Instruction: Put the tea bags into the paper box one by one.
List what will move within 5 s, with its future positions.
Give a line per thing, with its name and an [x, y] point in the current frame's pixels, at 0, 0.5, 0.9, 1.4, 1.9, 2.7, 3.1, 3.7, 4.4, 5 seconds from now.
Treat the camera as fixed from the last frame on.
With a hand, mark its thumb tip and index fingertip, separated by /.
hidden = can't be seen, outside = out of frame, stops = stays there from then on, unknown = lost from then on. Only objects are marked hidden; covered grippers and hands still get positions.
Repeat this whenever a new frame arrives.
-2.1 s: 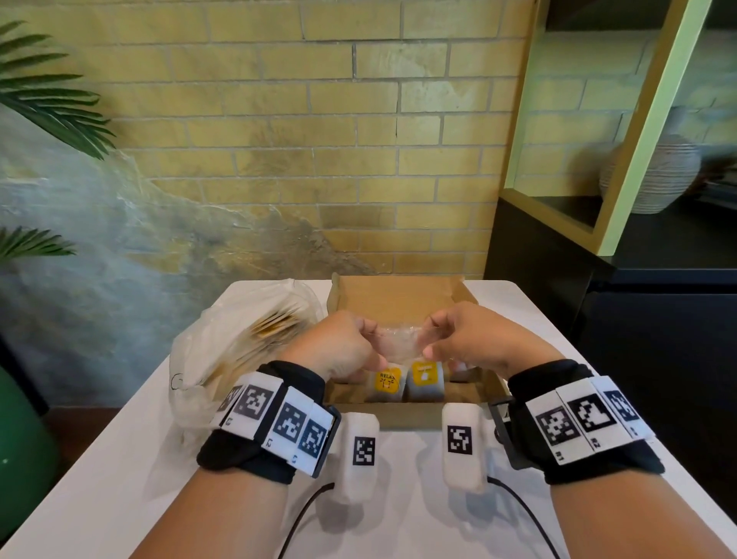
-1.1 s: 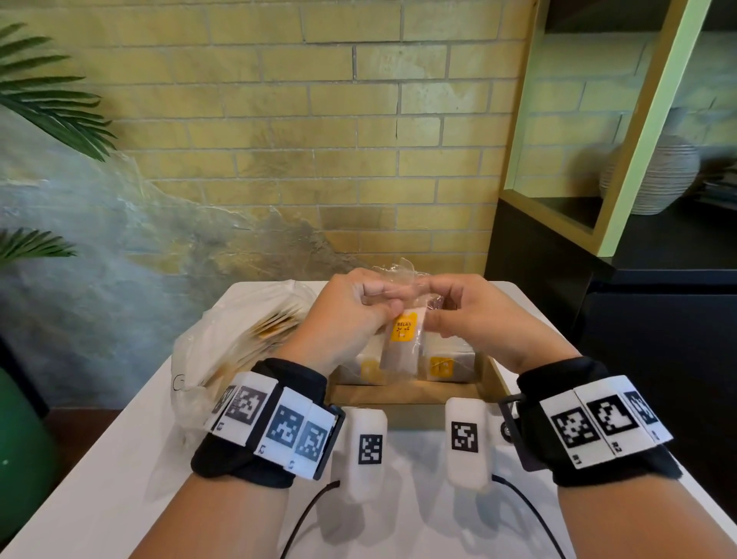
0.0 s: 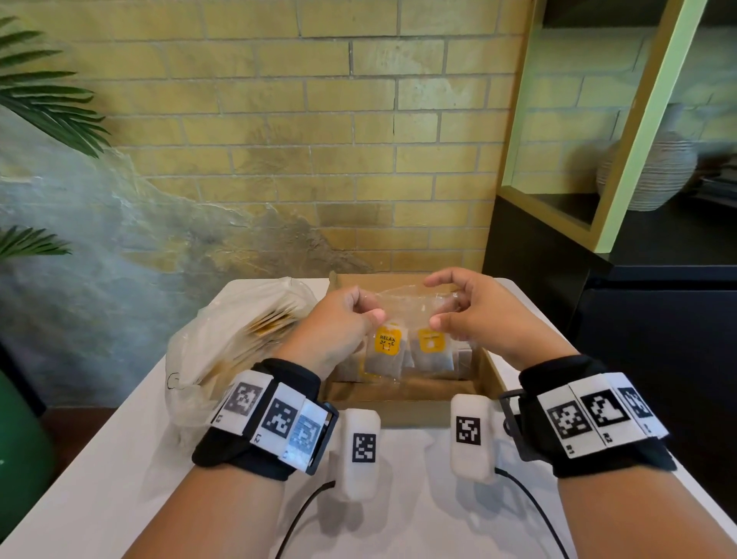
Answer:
wrapped tea bag with yellow tag: [386, 349] [391, 378] [390, 379] [368, 335] [369, 375] [373, 384] [373, 378] [365, 381] [362, 376] [361, 374]
wrapped tea bag with yellow tag: [432, 348] [448, 373] [447, 376] [436, 311] [446, 346] [449, 383] [450, 385] [452, 378] [449, 371] [450, 369]
left hand: [383, 310]/[383, 313] [382, 346]/[379, 332] [381, 374]/[387, 361] [358, 296]/[388, 290] [371, 346]/[390, 345] [370, 369]/[379, 360] [364, 376]/[375, 360] [348, 357]/[366, 360] [342, 350]/[347, 346] [342, 333]/[348, 333]
right hand: [426, 322]/[420, 285] [446, 371]/[442, 357] [453, 380]/[439, 353] [438, 311]/[451, 299] [437, 328]/[426, 317] [451, 362]/[436, 355] [457, 360]/[439, 355] [470, 363]/[448, 353] [474, 341]/[461, 346] [469, 327]/[457, 327]

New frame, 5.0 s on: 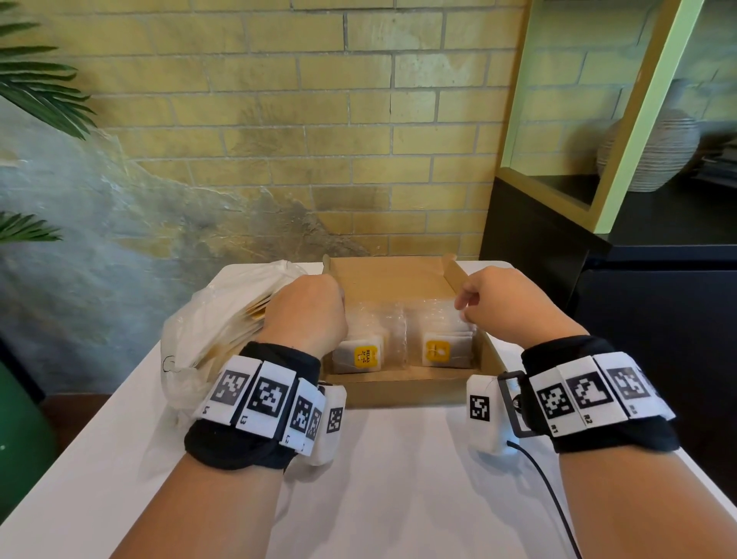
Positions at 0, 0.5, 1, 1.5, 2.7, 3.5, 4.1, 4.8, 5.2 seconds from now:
wrapped tea bag with yellow tag: [358, 355] [373, 351] [367, 346] [368, 346] [354, 348] stops
wrapped tea bag with yellow tag: [447, 349] [435, 351] [430, 347] [433, 348] [443, 348] stops
small bunch of wrapped tea bags: hidden hidden hidden hidden hidden [391, 267] [409, 248] [399, 243] [424, 238]
left hand: [338, 315]/[344, 314] [375, 355]/[360, 352] [374, 351]/[351, 350] [374, 346]/[356, 352] [282, 309]/[276, 313] [371, 248]/[379, 231] [367, 258]/[382, 231] [363, 255]/[376, 214] [285, 296]/[288, 297]
right hand: [466, 308]/[454, 308] [441, 358]/[437, 363] [438, 358]/[426, 356] [438, 354]/[438, 359] [411, 303]/[393, 303] [399, 259]/[372, 234] [415, 252]/[448, 165] [402, 248]/[411, 259] [431, 240]/[442, 236]

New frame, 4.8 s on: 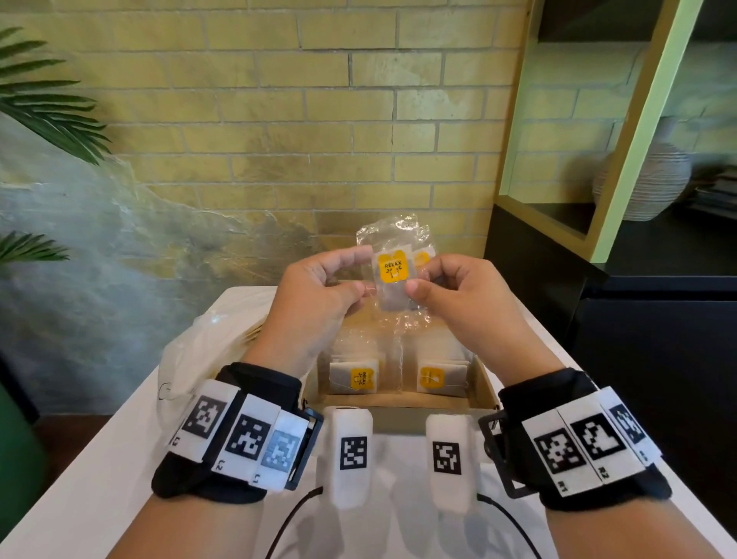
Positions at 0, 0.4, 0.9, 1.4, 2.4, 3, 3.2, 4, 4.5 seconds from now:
small bunch of wrapped tea bags: [398, 274] [424, 269] [421, 269] [416, 275] [420, 273] [387, 292] [391, 291] [390, 267] [368, 262]
wrapped tea bag with yellow tag: hidden hidden hidden hidden [293, 321] [362, 310] [364, 308] [344, 312] [344, 305]
left hand: [364, 284]/[377, 246] [286, 322]/[290, 323] [273, 374]/[266, 371] [276, 380]/[265, 374] [270, 278]/[284, 270] [328, 261]/[339, 256] [325, 262]/[337, 256] [315, 265]/[329, 259] [319, 273]/[334, 267]
right hand: [401, 279]/[410, 290] [430, 270]/[440, 267] [430, 271]/[428, 216] [426, 273]/[407, 259] [434, 275]/[409, 262] [348, 339]/[365, 289] [356, 375]/[373, 284] [391, 285]/[374, 269] [363, 325]/[352, 276]

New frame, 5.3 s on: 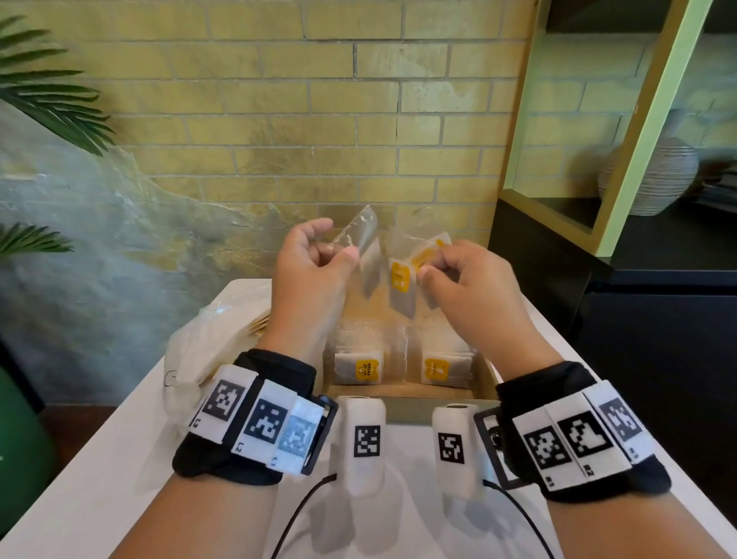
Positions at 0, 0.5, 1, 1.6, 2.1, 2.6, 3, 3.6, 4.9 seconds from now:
small bunch of wrapped tea bags: [425, 263] [407, 260] [426, 309] [426, 380] [431, 380] [431, 375] [450, 362] [438, 375] [442, 378]
wrapped tea bag with yellow tag: [366, 258] [388, 292] [380, 331] [370, 377] [362, 377] [362, 373] [355, 355] [371, 384] [361, 375]
left hand: [352, 247]/[344, 222] [395, 283]/[403, 263] [376, 321]/[374, 311] [370, 365]/[375, 347] [369, 355]/[374, 348] [354, 366]/[361, 349] [373, 324]/[388, 322] [365, 369]/[374, 372] [343, 353]/[360, 344]
right hand: [424, 265]/[422, 284] [403, 269]/[399, 286] [426, 305]/[413, 282] [422, 363]/[413, 348] [424, 369]/[423, 359] [431, 363]/[428, 359] [439, 334]/[437, 331] [441, 367]/[440, 358] [452, 369]/[450, 362]

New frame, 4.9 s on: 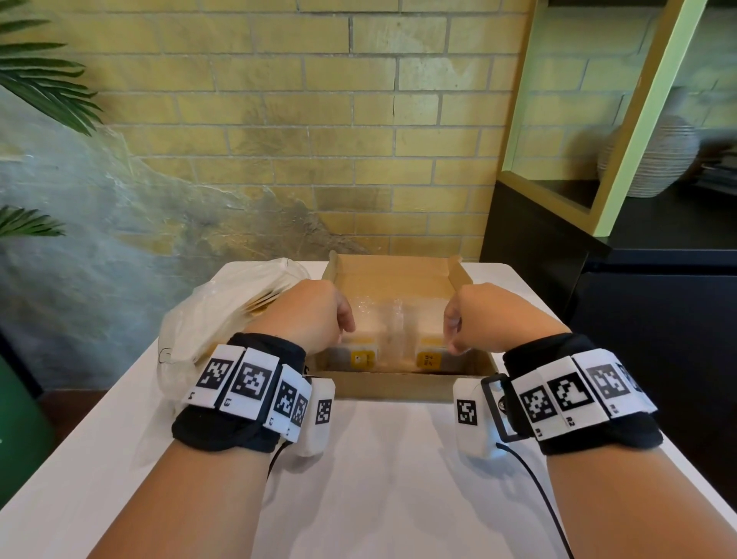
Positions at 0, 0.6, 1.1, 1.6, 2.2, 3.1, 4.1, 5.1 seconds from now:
left hand: [339, 331]/[356, 322] [335, 337]/[350, 342] [337, 340]/[347, 336] [325, 329]/[344, 330] [379, 333]/[374, 348] [338, 297]/[344, 309] [290, 341]/[273, 332] [363, 254]/[375, 220]
right hand: [448, 347]/[446, 341] [457, 326]/[455, 331] [458, 316]/[449, 320] [459, 324]/[454, 331] [421, 344]/[418, 352] [430, 340]/[432, 351] [408, 331]/[401, 329] [373, 277]/[378, 243]

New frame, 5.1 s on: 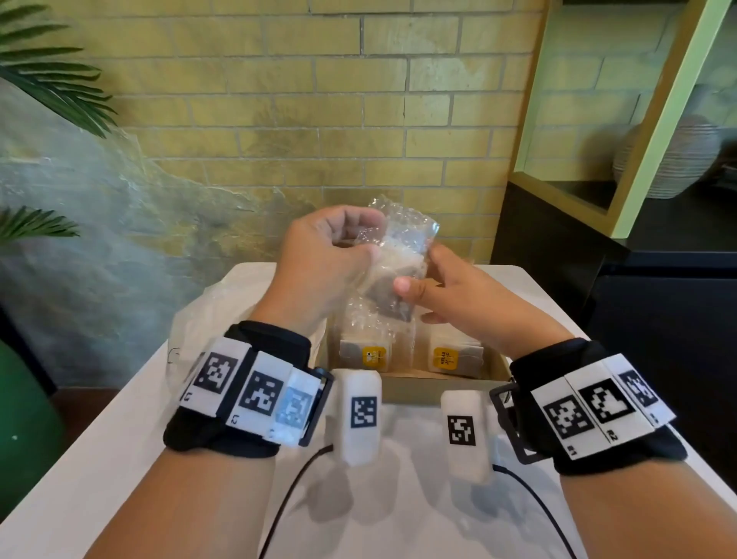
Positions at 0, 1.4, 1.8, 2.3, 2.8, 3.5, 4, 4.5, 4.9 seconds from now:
wrapped tea bag with yellow tag: [383, 265] [379, 253] [368, 254] [361, 256] [399, 254] [375, 264] [355, 242] [397, 241] [395, 261]
wrapped tea bag with yellow tag: [397, 280] [429, 263] [433, 264] [442, 262] [422, 268] [417, 244] [429, 248] [456, 253] [451, 243]
left hand: [376, 254]/[389, 219] [393, 252]/[405, 245] [384, 249]/[393, 251] [378, 251]/[357, 205] [422, 231]/[413, 265] [388, 264]/[398, 252] [348, 240]/[374, 223] [376, 227]/[388, 236] [371, 233]/[383, 253]
right hand: [387, 278]/[391, 244] [424, 239]/[439, 204] [433, 243]/[429, 226] [441, 241]/[437, 223] [408, 253]/[396, 257] [418, 262]/[405, 216] [433, 243]/[425, 232] [455, 224]/[432, 221] [445, 238]/[434, 225]

